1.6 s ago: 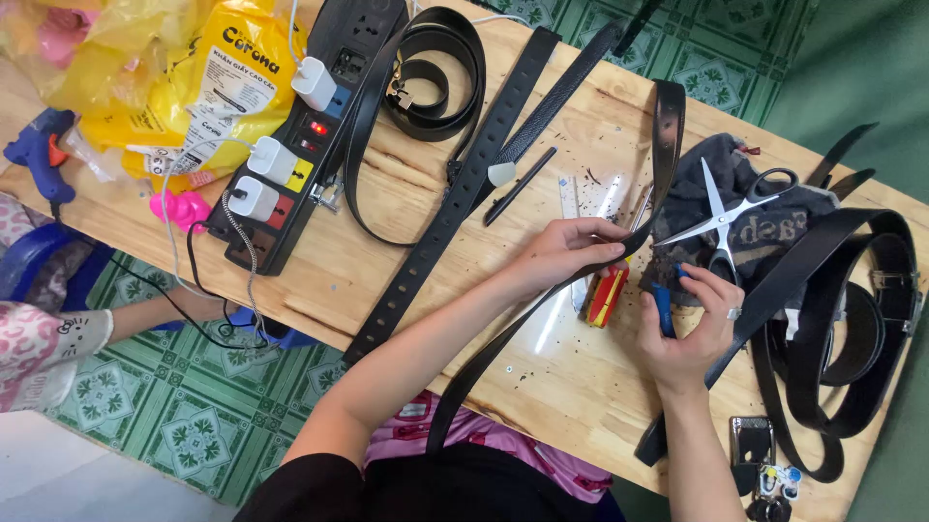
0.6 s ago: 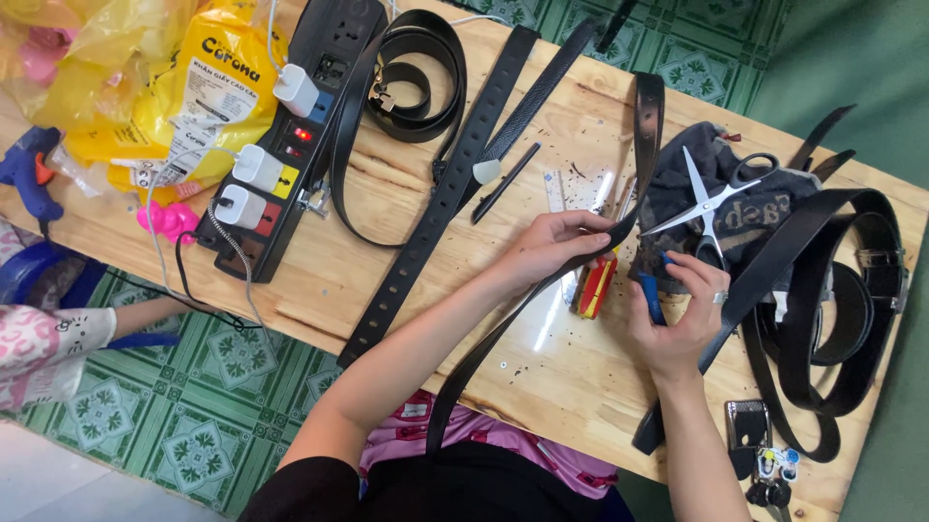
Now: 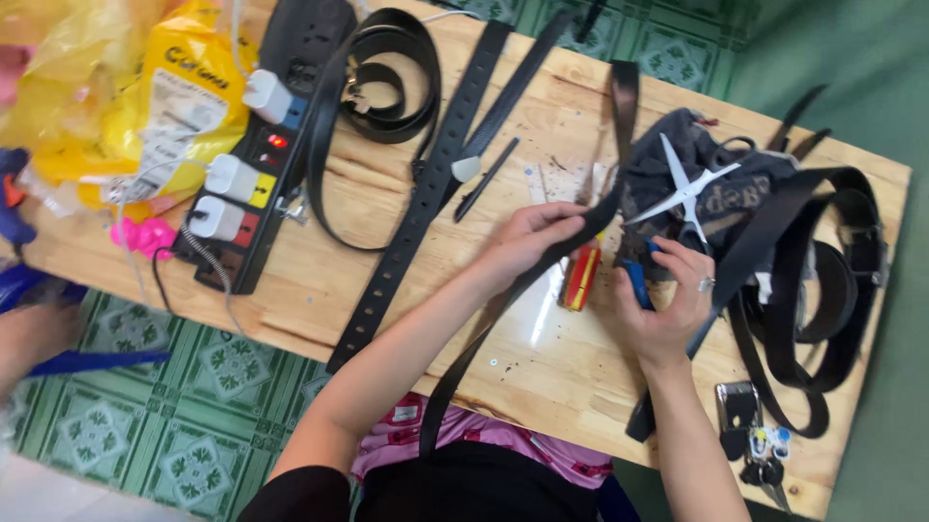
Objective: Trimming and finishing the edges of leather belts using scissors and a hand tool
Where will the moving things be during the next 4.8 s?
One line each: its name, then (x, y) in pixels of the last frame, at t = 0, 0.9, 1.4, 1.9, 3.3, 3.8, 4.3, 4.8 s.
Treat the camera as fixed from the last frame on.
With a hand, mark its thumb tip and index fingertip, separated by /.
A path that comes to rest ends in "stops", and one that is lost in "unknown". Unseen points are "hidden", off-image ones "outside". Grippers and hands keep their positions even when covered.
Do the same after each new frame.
blue-handled cutting pliers: (639, 270) (643, 266) (653, 266) (672, 249) (654, 267) (635, 259) stops
left hand: (580, 221)/(590, 213) (597, 231)/(609, 226) (585, 217)/(599, 213) (582, 210)/(591, 203) (592, 226)/(599, 209) (598, 230)/(603, 211) stops
right hand: (615, 268)/(655, 252) (628, 259)/(650, 245) (635, 253)/(668, 239) (654, 237)/(693, 221) (634, 264)/(671, 243) (624, 263)/(653, 236) (622, 263)/(647, 238) (622, 264)/(642, 240)

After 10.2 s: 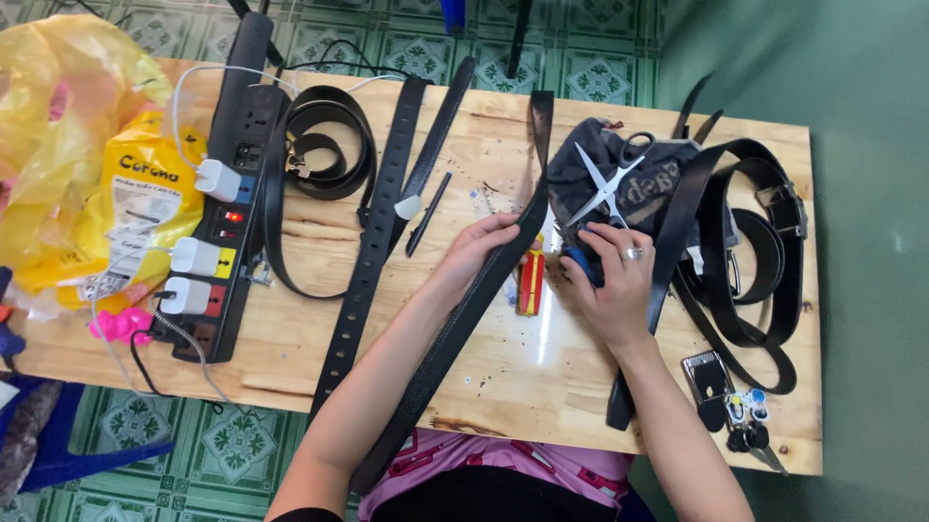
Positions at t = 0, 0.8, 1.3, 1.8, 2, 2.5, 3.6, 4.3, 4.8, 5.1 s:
left hand: (522, 229)/(528, 219) (526, 245)/(535, 229) (526, 255)/(535, 231) (525, 257)/(536, 231) (523, 254)/(535, 232) (525, 253)/(537, 229) stops
right hand: (561, 256)/(582, 234) (555, 258)/(572, 237) (557, 259)/(568, 242) (560, 263)/(569, 247) (560, 263)/(569, 246) (555, 259)/(569, 242) (551, 255)/(566, 239) (550, 256)/(566, 245) (555, 252)/(572, 237) (553, 254)/(571, 239)

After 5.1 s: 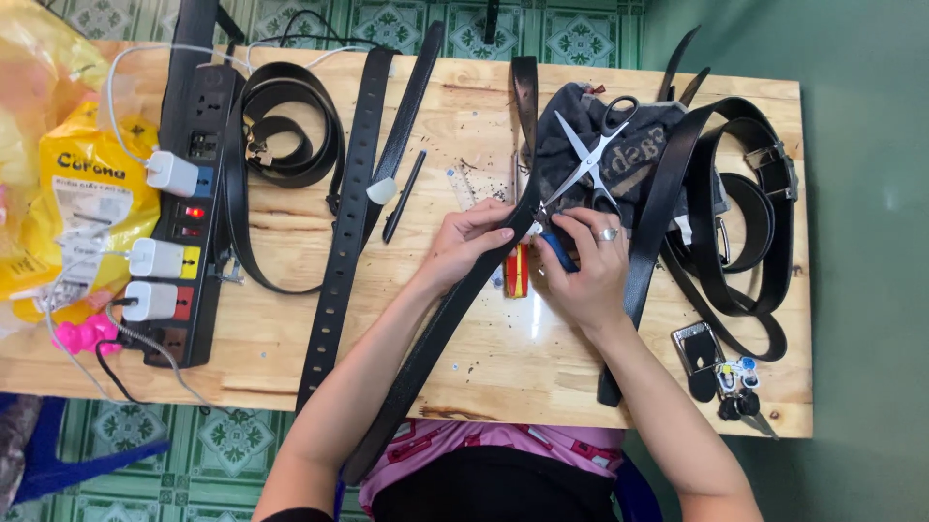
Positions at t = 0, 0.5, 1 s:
blue-handled cutting pliers: (555, 241) (553, 240) (574, 241)

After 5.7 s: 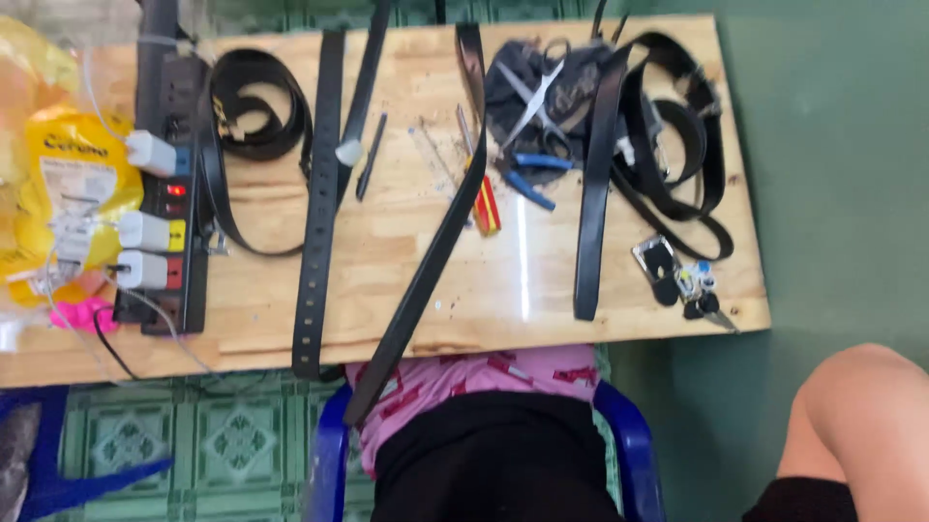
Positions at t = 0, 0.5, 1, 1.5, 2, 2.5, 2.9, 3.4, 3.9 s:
long black leather belt strap: (454, 218) (454, 218) (454, 218) (457, 162) (438, 149) (429, 147) (428, 152) (426, 143) (425, 140)
black-handled scissors: (536, 101) (536, 101) (536, 101) (539, 71) (536, 69) (508, 110) (498, 113) stops
right hand: (663, 296)/(670, 253) (798, 321)/(824, 286) (625, 102)/(645, 97) (537, 109)/(531, 103) (550, 92)/(554, 76) (536, 107)/(515, 107) (532, 107)/(501, 112) (529, 116)/(501, 117) (524, 121)/(497, 119)

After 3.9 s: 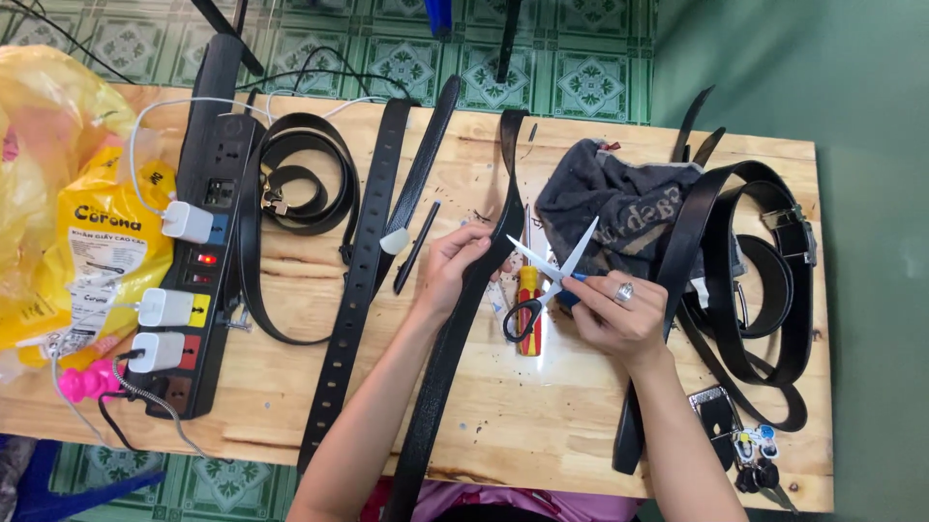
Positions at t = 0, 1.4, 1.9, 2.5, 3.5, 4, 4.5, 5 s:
long black leather belt strap: (476, 276) (485, 287) (477, 281) (470, 284) (475, 282) (474, 279) (464, 285) (460, 289)
right hand: (591, 288)/(561, 285) (576, 300)/(566, 291) (565, 296)/(553, 290) (572, 300)/(562, 297) (569, 297)/(558, 295) (565, 298)/(556, 293) (565, 293)/(557, 293) (558, 268)/(549, 266)

